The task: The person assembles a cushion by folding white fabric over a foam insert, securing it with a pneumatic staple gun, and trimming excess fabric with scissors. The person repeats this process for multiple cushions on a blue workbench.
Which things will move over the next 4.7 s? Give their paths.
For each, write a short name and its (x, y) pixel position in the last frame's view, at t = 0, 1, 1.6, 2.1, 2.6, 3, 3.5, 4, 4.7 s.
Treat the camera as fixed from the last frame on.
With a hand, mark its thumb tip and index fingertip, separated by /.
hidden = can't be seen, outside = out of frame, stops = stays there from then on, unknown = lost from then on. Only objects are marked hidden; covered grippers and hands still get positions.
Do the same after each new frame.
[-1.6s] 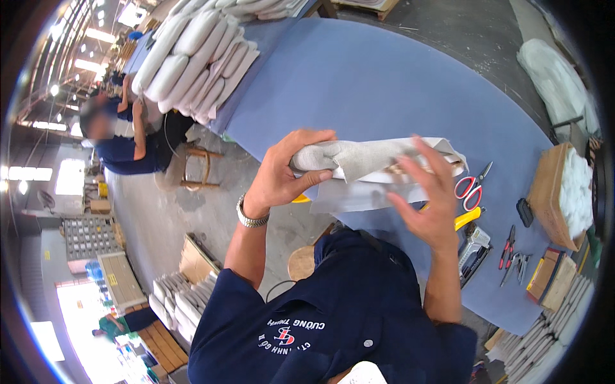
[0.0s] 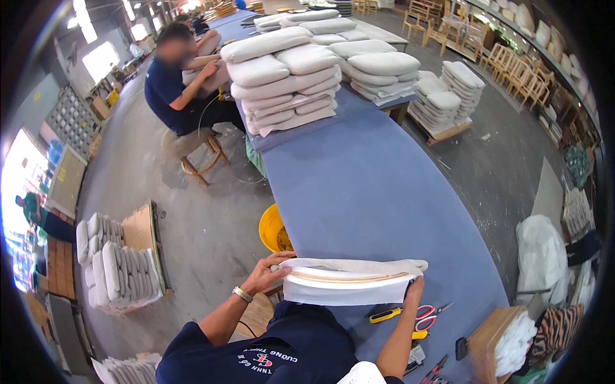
white fabric-covered cushion: (351, 279) (385, 262) (384, 261) (382, 258) (378, 252) (377, 251) (382, 252) (375, 239) (378, 242)
yellow utility knife: (419, 335) (403, 335) (413, 328) (315, 259) (304, 240) (305, 233) (320, 234) (442, 329) (441, 342)
left hand: (288, 270)/(293, 262) (336, 269)/(332, 266) (347, 268)/(348, 266) (349, 267)/(352, 265) (347, 264)/(350, 265) (347, 261)/(349, 262) (344, 266)/(345, 263) (332, 252)/(334, 230) (360, 215)/(377, 189)
right hand: (420, 270)/(412, 266) (407, 332)/(416, 333) (422, 334)/(434, 329) (382, 292)/(377, 273) (372, 275)/(357, 262) (370, 273)/(351, 262) (383, 276)/(366, 263) (440, 341)/(450, 334) (413, 312)/(419, 319)

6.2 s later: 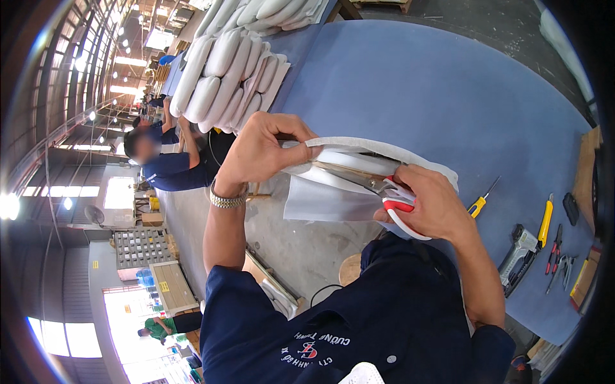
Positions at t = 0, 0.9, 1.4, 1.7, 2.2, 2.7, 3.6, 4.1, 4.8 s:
red and white handled scissors: (382, 190) (382, 192) (383, 195) (384, 195) (389, 195) stops
left hand: (316, 150)/(312, 150) (319, 166)/(315, 162) (326, 161)/(320, 161) (326, 162)/(322, 160) (321, 163)/(320, 161) (321, 166)/(319, 165) (322, 160)/(319, 160) (327, 153)/(325, 153) (329, 156)/(324, 157)
right hand: (377, 219)/(398, 187) (372, 221)/(394, 188) (372, 229)/(395, 190) (373, 228)/(397, 197) (377, 234)/(400, 197) (376, 236)/(400, 196) (376, 239)/(402, 201) (378, 237)/(407, 202) (374, 233)/(406, 200)

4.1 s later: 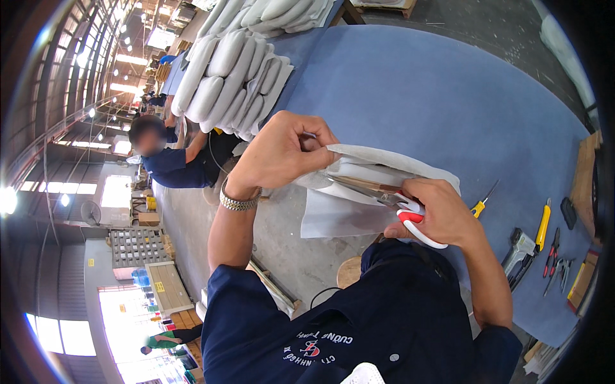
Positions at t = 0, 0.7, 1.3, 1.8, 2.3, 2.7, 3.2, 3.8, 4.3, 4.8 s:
white fabric-covered cushion: (369, 185) (373, 187) (372, 187) (367, 182) (370, 162) (384, 163) (402, 146) (336, 141) (298, 154) (325, 148)
red and white handled scissors: (398, 201) (395, 201) (395, 201) (407, 194) (510, 198) (518, 196) stops
left hand: (334, 154)/(331, 154) (335, 158)/(330, 158) (336, 158)/(334, 158) (343, 146)/(336, 148) (350, 110)/(341, 113) (384, 103)/(370, 107) (401, 48)/(396, 61) (299, 72)/(315, 96) (252, 87)/(289, 103) (301, 12)/(367, 67)
right hand: (382, 238)/(409, 204) (378, 235)/(409, 203) (379, 240)/(406, 203) (398, 224)/(420, 190) (504, 207)/(514, 196) (396, 137)/(401, 120) (470, 136)/(466, 141) (368, 226)/(376, 227) (295, 254)/(304, 257) (290, 286)/(301, 282)

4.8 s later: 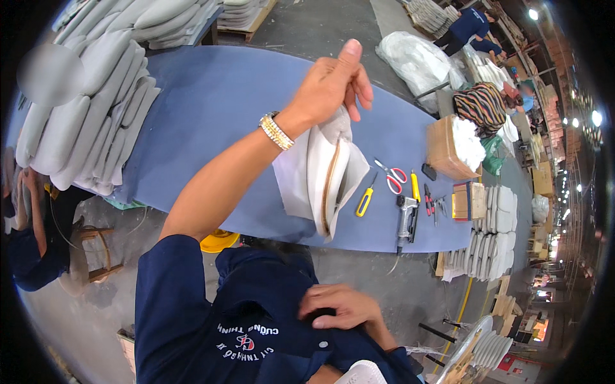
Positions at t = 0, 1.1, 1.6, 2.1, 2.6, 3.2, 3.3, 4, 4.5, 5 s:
white fabric-covered cushion: (322, 173) (373, 165) (317, 160) (324, 155) (314, 178) (325, 171) (322, 171) (278, 169) (348, 175) (346, 169)
left hand: (352, 39)/(364, 100) (332, 198)/(314, 183) (321, 204)/(297, 184) (334, 198)/(310, 166) (342, 112)/(334, 102) (348, 193)/(328, 160) (338, 216)/(317, 186) (263, 213)/(252, 212) (295, 204)/(308, 196) (294, 199)/(310, 193)
right hand: (314, 326)/(310, 318) (415, 151)/(401, 143) (332, 159)/(327, 161) (332, 132)/(323, 142) (326, 142)/(318, 149) (330, 142)/(322, 147) (329, 140)/(321, 146) (298, 183)/(301, 192) (324, 176)/(331, 186) (331, 208)/(329, 199)

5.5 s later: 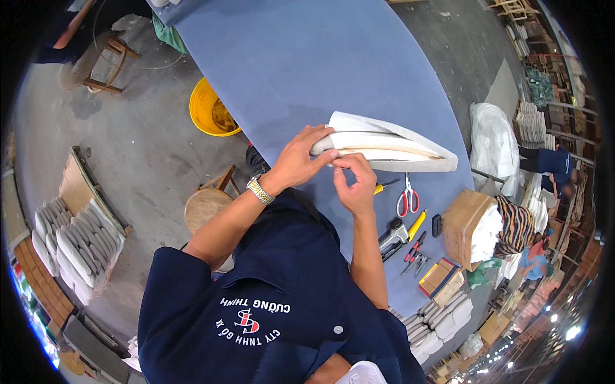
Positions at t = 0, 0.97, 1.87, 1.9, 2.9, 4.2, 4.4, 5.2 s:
white fabric-covered cushion: (382, 146) (367, 166) (379, 163) (379, 162) (380, 156) (386, 124) (387, 125) (382, 126)
left hand: (334, 159)/(329, 128) (326, 198)/(327, 161) (336, 189)/(336, 169) (335, 189)/(336, 170) (333, 181)/(332, 153) (322, 149)/(321, 130) (319, 153)/(319, 134) (327, 157)/(317, 133)
right hand: (339, 164)/(339, 161) (351, 160)/(334, 170) (352, 171)/(345, 189) (352, 170)/(345, 187) (344, 168)/(341, 187) (331, 143)/(328, 145) (330, 147)/(326, 149) (329, 162)/(323, 162)

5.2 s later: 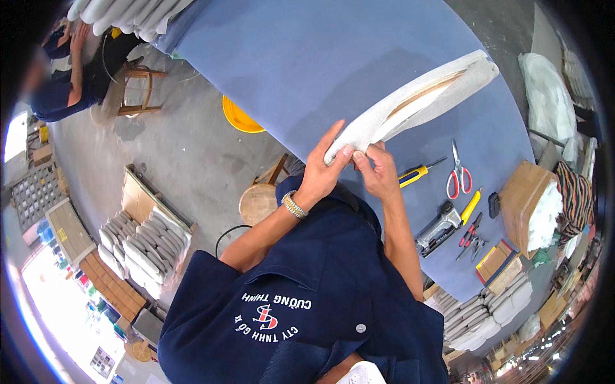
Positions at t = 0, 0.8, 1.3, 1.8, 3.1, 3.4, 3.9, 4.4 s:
white fabric-covered cushion: (408, 103) (420, 126) (416, 130) (416, 131) (418, 122) (419, 119) (420, 122) (421, 126)
silver pneumatic staple gun: (438, 228) (439, 224) (423, 220) (396, 210) (379, 196) (378, 198) (378, 201) (377, 204)
left hand: (351, 149)/(340, 122) (369, 169)/(356, 133) (374, 176)/(363, 139) (367, 182)/(365, 140) (347, 175)/(352, 135) (343, 171)/(355, 134) (347, 176)/(357, 138) (345, 182)/(358, 141)
right hand: (353, 154)/(349, 154) (432, 223)/(452, 224) (410, 225)/(420, 216) (386, 218)/(392, 208) (370, 208)/(377, 185) (368, 209)/(375, 185) (368, 214)/(373, 189) (368, 215)/(374, 195)

